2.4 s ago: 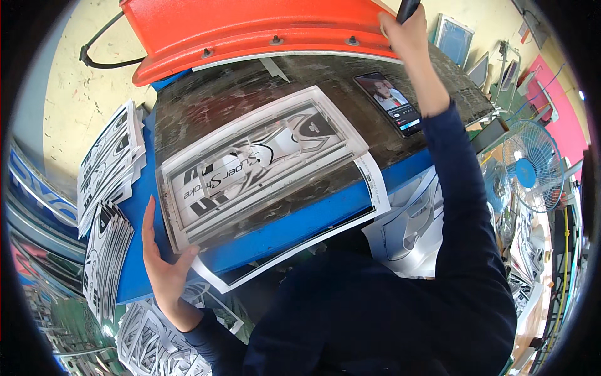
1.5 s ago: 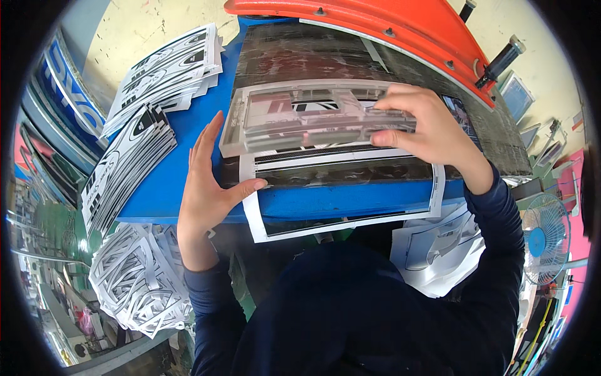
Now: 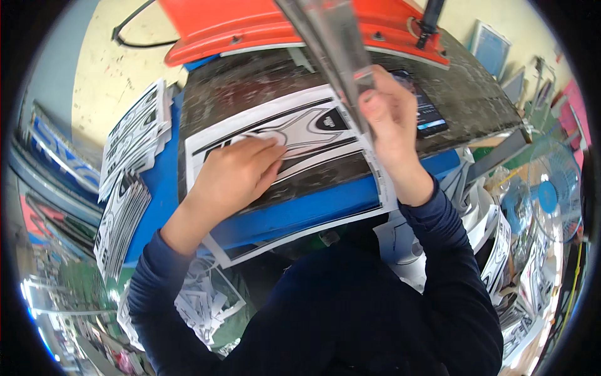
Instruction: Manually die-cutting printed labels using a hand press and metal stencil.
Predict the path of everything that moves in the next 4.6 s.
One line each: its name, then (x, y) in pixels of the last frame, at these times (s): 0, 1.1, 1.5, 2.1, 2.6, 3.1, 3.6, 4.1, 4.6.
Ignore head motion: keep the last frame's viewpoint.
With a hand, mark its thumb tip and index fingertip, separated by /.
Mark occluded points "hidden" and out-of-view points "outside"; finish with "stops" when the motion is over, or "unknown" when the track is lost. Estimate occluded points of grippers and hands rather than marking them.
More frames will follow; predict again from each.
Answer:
clear acrylic cutting die: (333, 52) (364, 21) (366, 11) (368, 22) (345, 33) (231, 41) (345, 55) (242, 96) (275, 153)
printed label sheet with white border: (291, 179) (291, 179) (291, 179) (135, 313) hidden hidden hidden hidden hidden
cut-out Super Stroke label: (282, 139) (42, 252) (113, 218) stops
printed label sheet with white border: hidden hidden hidden hidden hidden hidden (240, 136) (267, 145) (270, 135)
left hand: (278, 172)/(286, 149) (67, 251)/(57, 248) (181, 219)/(163, 188) (99, 333)/(89, 325) (138, 144)/(134, 132) (123, 141)/(125, 134) (242, 175)/(261, 151) (301, 200)/(315, 164) (166, 214)/(129, 179)
right hand: (355, 100)/(342, 80) (397, 90)/(370, 72) (402, 87)/(374, 70) (419, 110)/(387, 77) (363, 118)/(352, 91) (325, 136)/(326, 97) (366, 113)/(355, 85) (309, 153)/(330, 99) (293, 193)/(300, 152)

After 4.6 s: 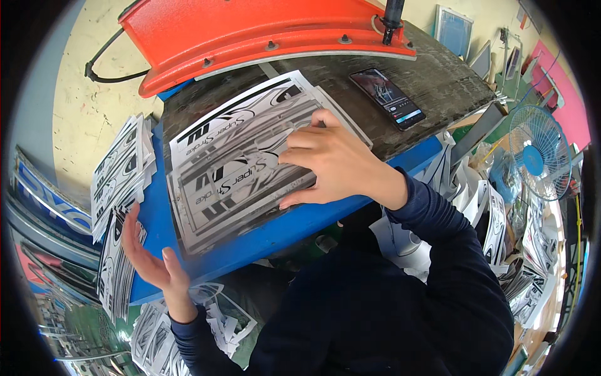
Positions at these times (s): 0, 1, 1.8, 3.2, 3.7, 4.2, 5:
left hand: (167, 245)/(124, 216) (206, 255)/(177, 203) (202, 262)/(173, 205) stops
right hand: (289, 205)/(288, 164) (338, 181)/(329, 105) (341, 188)/(328, 108) stops

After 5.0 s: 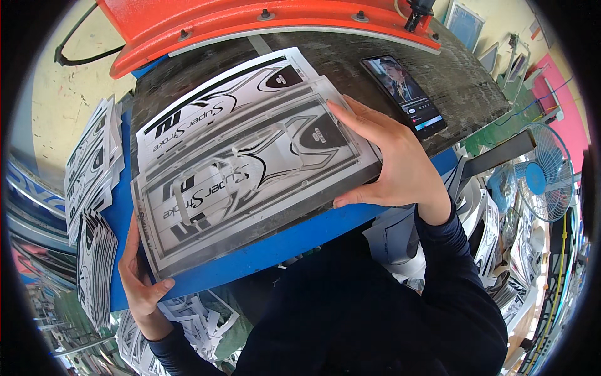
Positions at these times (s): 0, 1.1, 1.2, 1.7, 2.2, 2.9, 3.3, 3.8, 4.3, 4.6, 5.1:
left hand: (175, 283)/(138, 211) (191, 276)/(146, 208) (192, 275)/(145, 207) (193, 279)/(146, 207) (184, 282)/(144, 214) (173, 281)/(134, 214) (173, 281)/(134, 213) (173, 281)/(134, 215) (172, 281)/(134, 215) (174, 280)/(134, 212) (143, 281)/(113, 208)
right hand: (338, 204)/(334, 105) (353, 193)/(345, 97) (353, 193)/(347, 96) (353, 197)/(347, 97) (352, 200)/(342, 103) (338, 204)/(333, 103) (341, 206)/(331, 107) (342, 205)/(332, 105) (341, 205)/(330, 106) (337, 203)/(331, 106) outside

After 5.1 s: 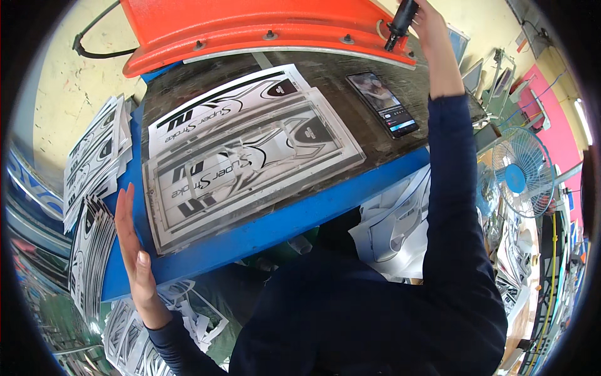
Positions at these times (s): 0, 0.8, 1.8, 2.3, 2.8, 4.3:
red press swing arm with black handles: (263, 23) (266, 36) (203, 143) (202, 147) (208, 152) (249, 23)
left hand: (146, 255)/(121, 191) (103, 243)/(81, 193) unknown
right hand: outside/(410, 1) (399, 7)/(395, 14) outside (377, 5)/outside (380, 6)/outside outside

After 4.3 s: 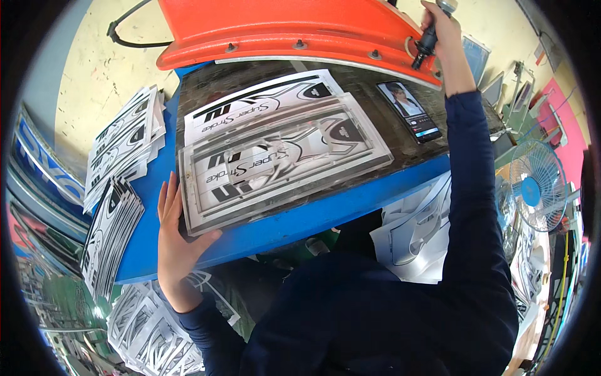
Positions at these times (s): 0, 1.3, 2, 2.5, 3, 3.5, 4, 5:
clear acrylic cutting die: (282, 160) (272, 155) (257, 97) (370, 72) (382, 77) (387, 64) (380, 41) (271, 112)
red press swing arm with black handles: (291, 26) (306, 35) stops
printed label sheet with white border: (274, 139) (274, 139) (274, 139) (274, 139) (274, 139) (274, 139) (274, 139) (291, 186)
cut-out Super Stroke label: (282, 160) (282, 160) (282, 160) (283, 160) (288, 157) (150, 142) (100, 227) (100, 225)
left hand: (220, 235)/(186, 180) (194, 221)/(160, 163) (221, 194)/(205, 164) (285, 190)/(273, 147) (276, 169)/(281, 160) (143, 169)/(129, 153) (110, 258)/(103, 241) (280, 240)/(257, 182)
right hand: (426, 3)/(429, 11) (310, 198)/(311, 150) (337, 155)/(342, 117) (398, 118)/(372, 92) (412, 114)/(374, 91) (411, 113)/(378, 92) (436, 109)/(398, 87) (339, 159)/(342, 110)

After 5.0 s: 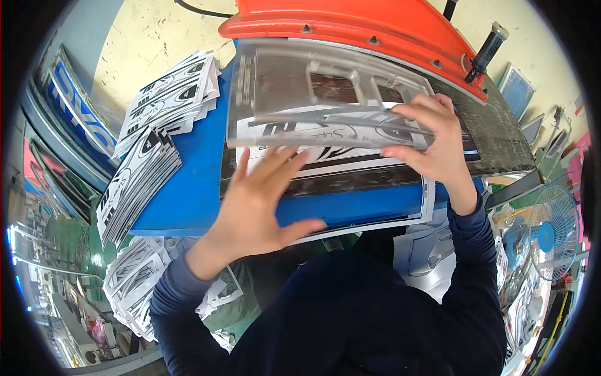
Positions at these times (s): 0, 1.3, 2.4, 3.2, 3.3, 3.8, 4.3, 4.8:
clear acrylic cutting die: (329, 99) (318, 144) (335, 144) (338, 144) (338, 144) (341, 143) (327, 146) (322, 144)
left hand: (316, 223)/(306, 162) (249, 203)/(232, 145) (236, 202)/(217, 149) (233, 205)/(212, 152) (233, 204)/(212, 151) (240, 204)/(219, 147) (243, 211)/(225, 150) (245, 211)/(227, 148)
right hand: (386, 157)/(398, 112) (360, 184)/(364, 141) (394, 181)/(403, 111) (393, 185)/(403, 111) (393, 186)/(403, 112) (394, 184)/(404, 115) (405, 183)/(409, 115) (404, 183)/(407, 112)

